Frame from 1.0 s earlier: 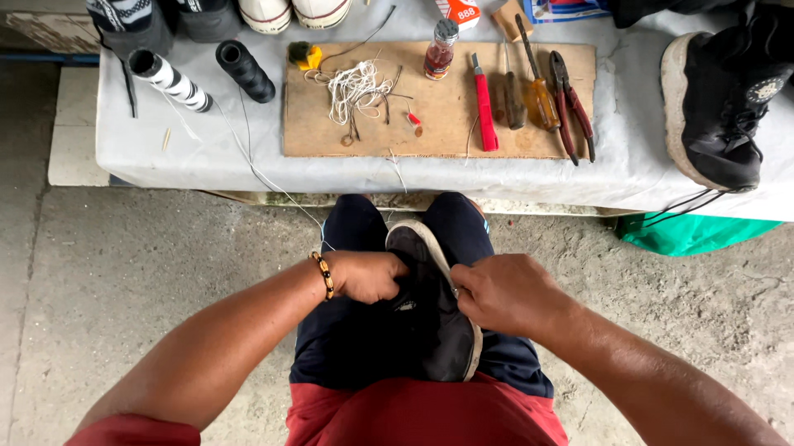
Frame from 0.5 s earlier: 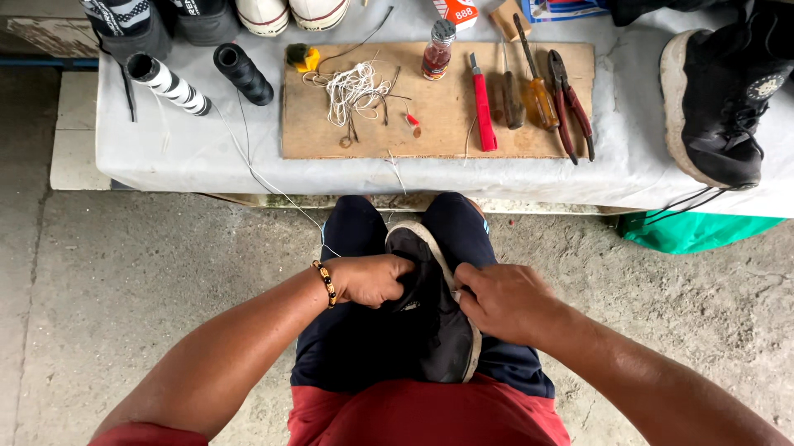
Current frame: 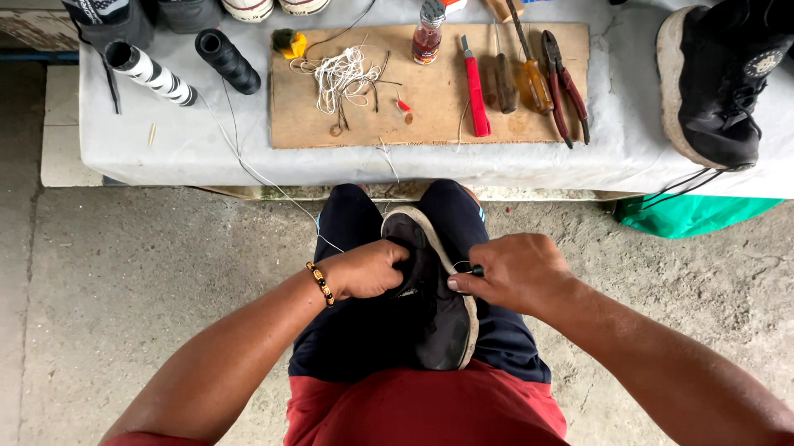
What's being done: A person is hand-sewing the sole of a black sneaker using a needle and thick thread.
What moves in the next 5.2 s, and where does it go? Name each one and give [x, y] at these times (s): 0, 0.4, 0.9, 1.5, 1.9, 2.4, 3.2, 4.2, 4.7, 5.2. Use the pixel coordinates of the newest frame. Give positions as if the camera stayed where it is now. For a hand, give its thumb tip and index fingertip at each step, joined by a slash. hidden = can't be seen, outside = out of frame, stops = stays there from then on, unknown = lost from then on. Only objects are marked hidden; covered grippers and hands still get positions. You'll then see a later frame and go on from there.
stitching awl with red and black handle: [474, 271] [479, 269] [483, 278] [482, 273] [484, 271] [493, 272] [620, 291] [478, 265] [474, 273] [487, 274]
thick white sewing thread: [319, 234] [320, 238] [329, 241] [356, 256] [456, 270] [470, 266] [498, 258] [463, 263] [458, 265] [306, 221]
left hand: [395, 276]/[414, 276] [409, 270]/[409, 273] [407, 275]/[406, 276] [341, 240]/[340, 213] [376, 255]/[379, 233] [380, 243]/[379, 219] [454, 271]/[447, 283] [376, 247]/[378, 243] [377, 259]/[349, 262] [376, 254]/[367, 253]
right hand: [449, 280]/[486, 273] [456, 285]/[481, 267] [453, 298]/[470, 270] [476, 272]/[465, 260] [470, 268]/[458, 255] [494, 277]/[478, 284] [631, 288]/[670, 190] [452, 280]/[461, 251] [440, 282]/[469, 273] [454, 288]/[469, 268]

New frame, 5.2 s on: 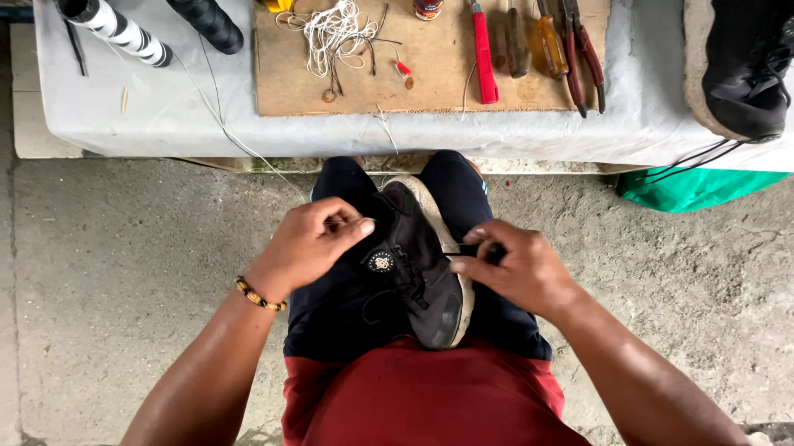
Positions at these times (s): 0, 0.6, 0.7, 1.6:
black sneaker with white sole: [426, 261] [414, 252] [414, 257] [396, 192]
stitching awl with red and black handle: [489, 250] [477, 272] [474, 272] [483, 355]
thick white sewing thread: [298, 193] [318, 205] [320, 208] [454, 192]
left hand: [372, 229]/[362, 228] [395, 255]/[391, 256] [401, 281]/[400, 270] [408, 203]/[396, 215]
right hand: [454, 264]/[469, 243] [449, 292]/[461, 258] [451, 291]/[461, 263] [455, 371]/[437, 357]

